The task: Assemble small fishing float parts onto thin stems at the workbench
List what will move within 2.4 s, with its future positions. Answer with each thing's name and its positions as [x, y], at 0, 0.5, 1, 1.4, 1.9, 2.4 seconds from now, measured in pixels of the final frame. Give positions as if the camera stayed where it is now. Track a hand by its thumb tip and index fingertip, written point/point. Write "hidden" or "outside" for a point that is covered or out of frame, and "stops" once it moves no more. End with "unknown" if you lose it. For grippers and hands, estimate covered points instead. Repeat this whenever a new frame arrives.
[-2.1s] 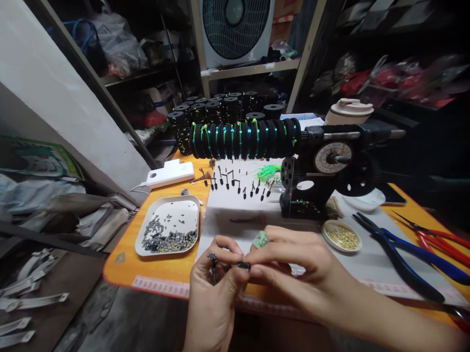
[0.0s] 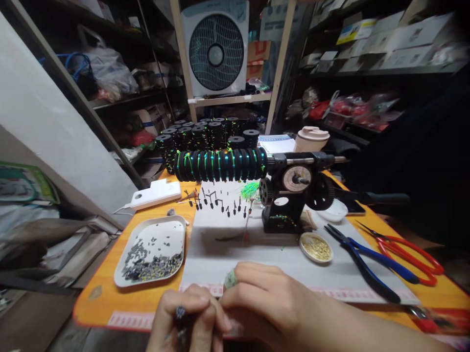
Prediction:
small metal snips: hidden [216, 284] [218, 287] [216, 313] [221, 317] [220, 315]
right hand: [227, 322]/[224, 320] [233, 276]/[231, 286] [235, 273]/[230, 281] [239, 274]/[228, 282] [237, 276]/[233, 284] [235, 284]/[224, 284]

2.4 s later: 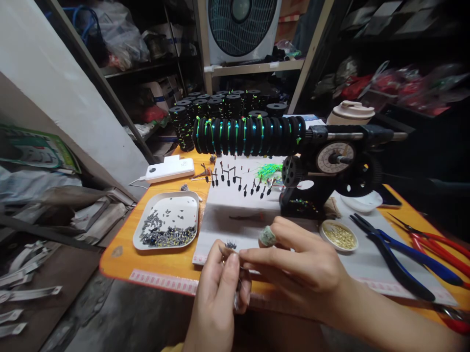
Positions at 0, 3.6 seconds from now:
small metal snips: [236, 286] outside
left hand: [240, 250]/[243, 270] [227, 340]/[225, 320]
right hand: [255, 260]/[243, 258] outside

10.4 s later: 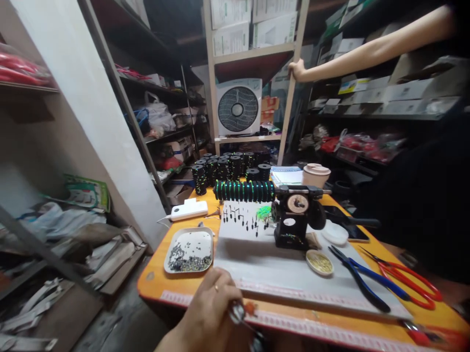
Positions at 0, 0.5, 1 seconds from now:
small metal snips: [239, 315] [185, 222] [186, 224]
left hand: [229, 299]/[234, 309] [193, 221]/[193, 214] [230, 227]/[226, 203]

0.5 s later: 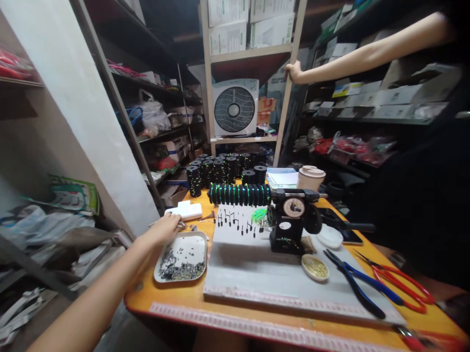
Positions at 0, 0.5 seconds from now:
left hand: [188, 225]/[188, 217] [226, 232]/[222, 207]

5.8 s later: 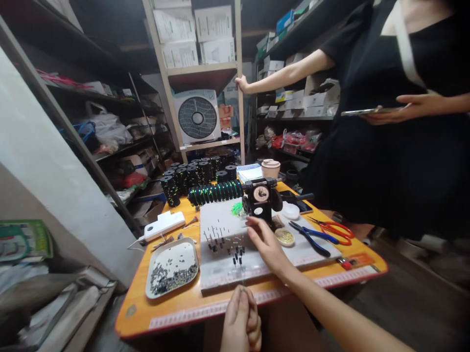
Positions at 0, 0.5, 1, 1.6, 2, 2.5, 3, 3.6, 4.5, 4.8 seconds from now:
left hand: [245, 290]/[250, 302] [242, 284]/[254, 281] [269, 336]/[279, 322] [260, 303]/[271, 303] [240, 319]/[244, 316] [212, 298]/[220, 295] [181, 258]/[182, 261] [241, 272]/[240, 272] [236, 272]/[231, 272] [236, 274]/[232, 273]
right hand: [245, 226]/[243, 219] [245, 236]/[240, 235] [266, 294]/[257, 307] [299, 295]/[287, 301] [246, 314]/[227, 285] [240, 308]/[231, 309] [237, 284]/[232, 283] [244, 279]/[250, 287] [243, 284]/[251, 288] [242, 285]/[250, 289]

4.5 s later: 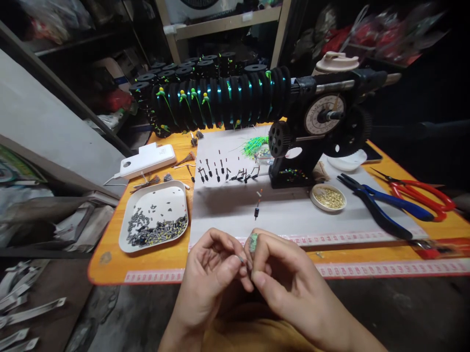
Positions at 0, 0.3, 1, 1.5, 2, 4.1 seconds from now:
row of black line spools on winder shaft: [220, 102] [220, 102] [220, 102] [220, 102] [196, 105] [202, 101]
tiny dark grey sleeve: [243, 262] [243, 262] [254, 268] hidden hidden hidden
left hand: [241, 256]/[232, 253] [241, 259]/[233, 254] [243, 269]/[238, 268] [239, 266]/[227, 285] [243, 268]/[237, 282] unknown
right hand: [251, 277]/[267, 289] [249, 277]/[264, 289] [260, 266]/[259, 281] [286, 242]/[266, 234] [197, 60]/[230, 100] [337, 190]/[330, 197]

